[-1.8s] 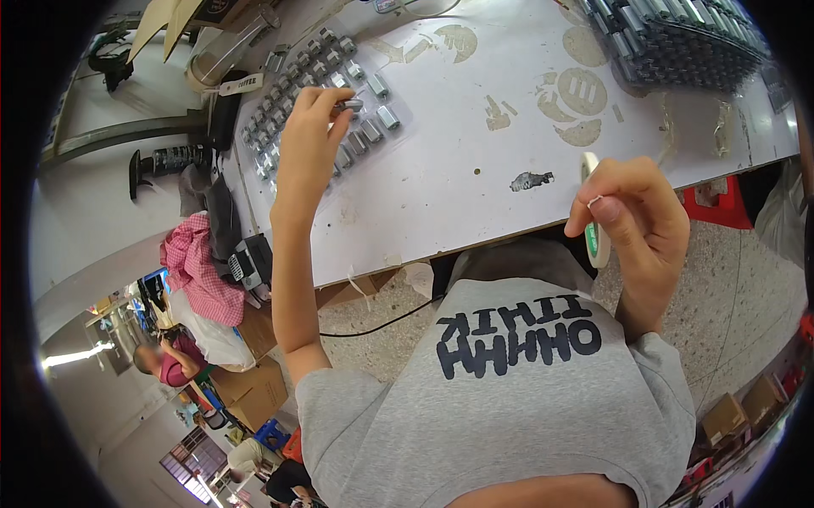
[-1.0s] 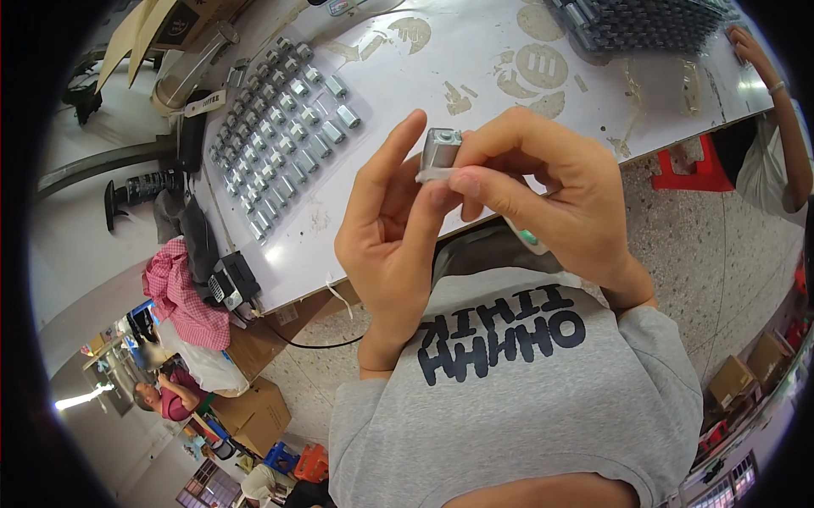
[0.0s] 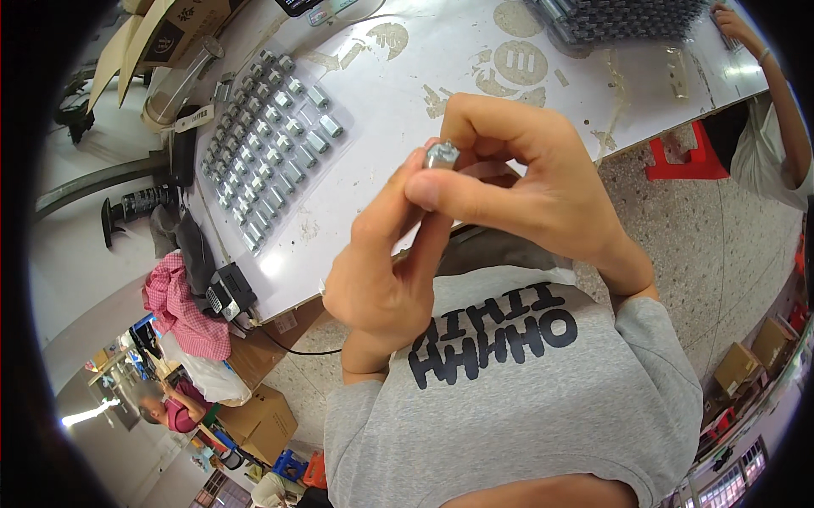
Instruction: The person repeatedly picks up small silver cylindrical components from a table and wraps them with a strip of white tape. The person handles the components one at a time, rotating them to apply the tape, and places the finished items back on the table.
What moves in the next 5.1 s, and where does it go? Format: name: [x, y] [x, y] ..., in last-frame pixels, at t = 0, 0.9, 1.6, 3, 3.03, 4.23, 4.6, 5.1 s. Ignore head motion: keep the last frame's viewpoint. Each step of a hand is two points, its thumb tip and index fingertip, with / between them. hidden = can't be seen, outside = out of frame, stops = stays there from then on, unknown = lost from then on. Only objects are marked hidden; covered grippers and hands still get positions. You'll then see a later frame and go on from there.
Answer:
roll of white tape: hidden [525, 167] [724, 151] [725, 66] [716, 64] [701, 58] stops
small silver cylindrical motor: [440, 159] [369, 154] [392, 198] [301, 184] [311, 188] [368, 196] [369, 208] [373, 221]
left hand: [439, 201]/[410, 161] [367, 155]/[369, 136] [382, 204]/[384, 179] [304, 201]/[281, 153] [313, 202]/[288, 153] [393, 215]/[337, 168] [404, 228]/[331, 174] [398, 254]/[310, 166]
right hand: [430, 190]/[464, 180] [480, 183]/[480, 148] [746, 148]/[745, 137] [719, 47]/[755, 57] [695, 50]/[730, 44] [411, 202]/[418, 194] [404, 197]/[420, 192] [395, 220]/[411, 221]

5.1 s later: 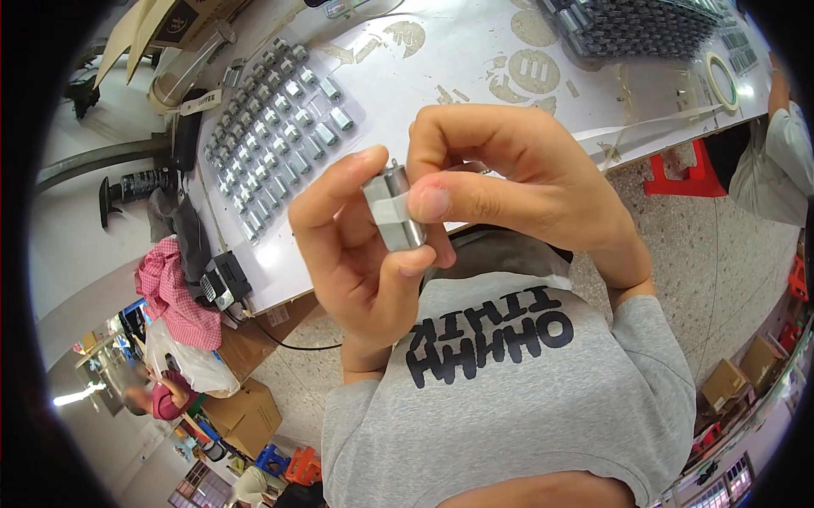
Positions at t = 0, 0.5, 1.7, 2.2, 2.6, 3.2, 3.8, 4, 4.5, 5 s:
small silver cylindrical motor: [396, 210] [432, 187] [420, 201] [423, 169] [441, 188] [439, 171] [449, 169] [455, 190] [460, 195] [455, 210]
left hand: [419, 244]/[333, 150] [453, 207]/[407, 124] [408, 245]/[370, 137] [448, 191]/[410, 122] [470, 218]/[413, 142] [430, 204]/[392, 135] [465, 198]/[444, 134] [478, 214]/[451, 153] [480, 217]/[453, 152] [461, 233]/[441, 144]
right hand: [421, 209]/[431, 213] [438, 187]/[441, 181] [456, 192]/[474, 197] [464, 183]/[472, 176] [473, 195]/[492, 194] [460, 179]/[484, 183] [487, 187]/[490, 181] [498, 204]/[505, 200] [506, 204]/[525, 199] [492, 215]/[516, 207]

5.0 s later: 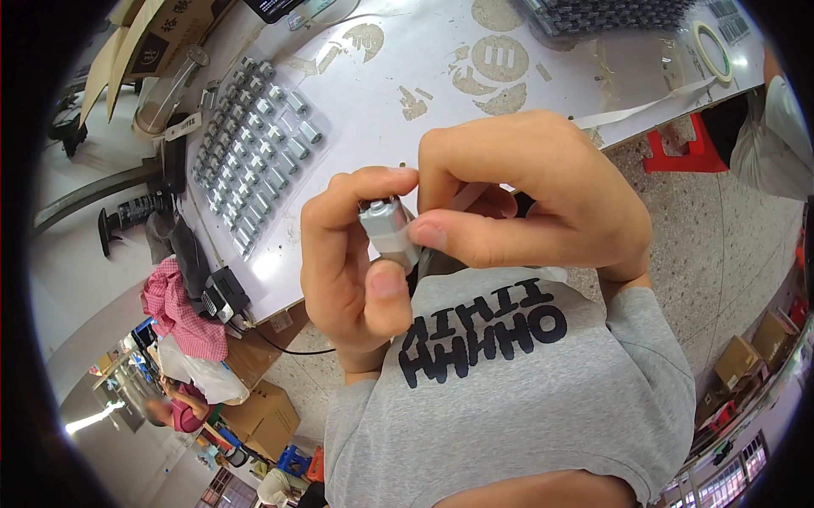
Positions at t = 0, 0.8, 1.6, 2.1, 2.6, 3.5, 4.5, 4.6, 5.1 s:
small silver cylindrical motor: [389, 234] [373, 186] [415, 206] [373, 175] [319, 171] [282, 119] stops
small silver cylindrical motor: [298, 103] [298, 103] [298, 103] [298, 103] [298, 103] [298, 103] [238, 132] [250, 149] [342, 195]
left hand: [392, 260]/[375, 164] [383, 229]/[313, 173] [423, 221]/[418, 188] [369, 163]/[403, 167] [335, 179]/[316, 157] [291, 130]/[283, 127] [294, 136]/[288, 118] [322, 144]/[319, 124] [403, 205]/[340, 134]
right hand: [431, 234]/[461, 221] [423, 207]/[424, 182] [450, 220]/[428, 213] [457, 265]/[446, 267] [479, 163]/[484, 154] [476, 168]/[476, 156] [452, 197]/[438, 182] [435, 202]/[427, 191] [411, 214]/[427, 201]

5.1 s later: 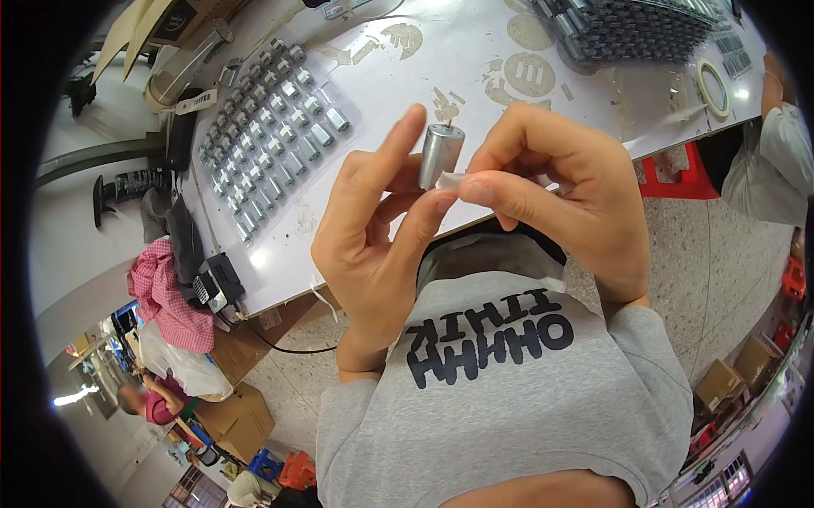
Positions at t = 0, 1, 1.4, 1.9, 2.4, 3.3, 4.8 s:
small silver cylindrical motor: [440, 156] [437, 146] [444, 149] [458, 148] [448, 149] [453, 149] [440, 188]
left hand: [453, 191]/[407, 112] [443, 177]/[416, 121] [438, 173]/[409, 109] [459, 178]/[432, 104] [439, 183]/[403, 123] [456, 178]/[437, 120] [471, 201]/[414, 153]
right hand: [473, 195]/[484, 187] [458, 162]/[480, 163] [458, 163]/[494, 157] [491, 175]/[496, 173] [476, 175]/[481, 165] [479, 160]/[484, 161] [491, 176]/[501, 182]

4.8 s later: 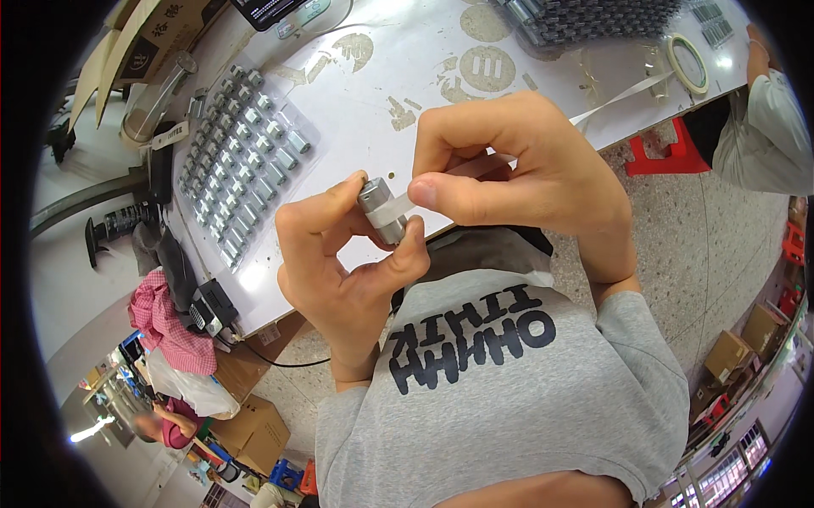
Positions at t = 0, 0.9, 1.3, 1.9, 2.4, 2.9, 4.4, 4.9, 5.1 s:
small silver cylindrical motor: [383, 212] [420, 154] [416, 179] [415, 192] [430, 176] [458, 141] [434, 141] [386, 143] [361, 143]
left hand: [423, 218]/[353, 180] [430, 188]/[385, 113] [440, 199]/[397, 129] [451, 210]/[389, 137] [458, 230]/[383, 107] [483, 177]/[422, 81] [431, 170]/[431, 123] [382, 141]/[399, 120] [354, 138]/[380, 111]
right hand: [428, 198]/[446, 198] [424, 181]/[457, 174] [448, 177]/[470, 179] [466, 189]/[481, 192] [456, 167]/[462, 185] [470, 147]/[470, 153] [466, 167]/[456, 148] [418, 188]/[410, 183] [437, 176]/[432, 171]

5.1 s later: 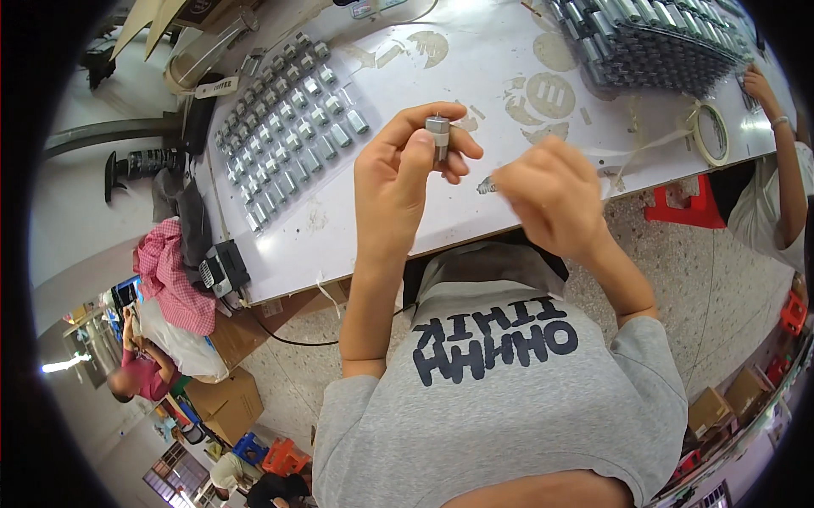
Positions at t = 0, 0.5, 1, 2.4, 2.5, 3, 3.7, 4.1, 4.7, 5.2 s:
roll of white tape: [710, 133] [710, 133] [710, 133] [710, 133] [710, 133] [710, 133] [710, 133] [732, 196] [680, 235] [680, 235]
small silver cylindrical motor: [436, 138] [330, 92] [343, 90] [347, 98] stops
small silver cylindrical motor: [252, 221] [252, 221] [252, 221] [252, 221] [252, 221] [253, 224] [245, 237] [356, 219] [436, 265] [441, 265]
left hand: [431, 132]/[458, 113] [333, 102]/[334, 84] [342, 104]/[339, 90] [249, 210]/[239, 195] [251, 220]/[242, 206] [256, 224]/[249, 209] [242, 243]/[237, 227] [359, 227]/[356, 203] [465, 279]/[422, 212] [472, 276]/[431, 219]
right hand: [501, 186]/[502, 181] [537, 164]/[542, 153] [546, 162]/[541, 155] [533, 190]/[518, 174] [533, 198]/[518, 183] [572, 238]/[551, 242] [648, 397]/[663, 412] [508, 377]/[507, 364] [465, 299]/[479, 279] [457, 287]/[482, 268]

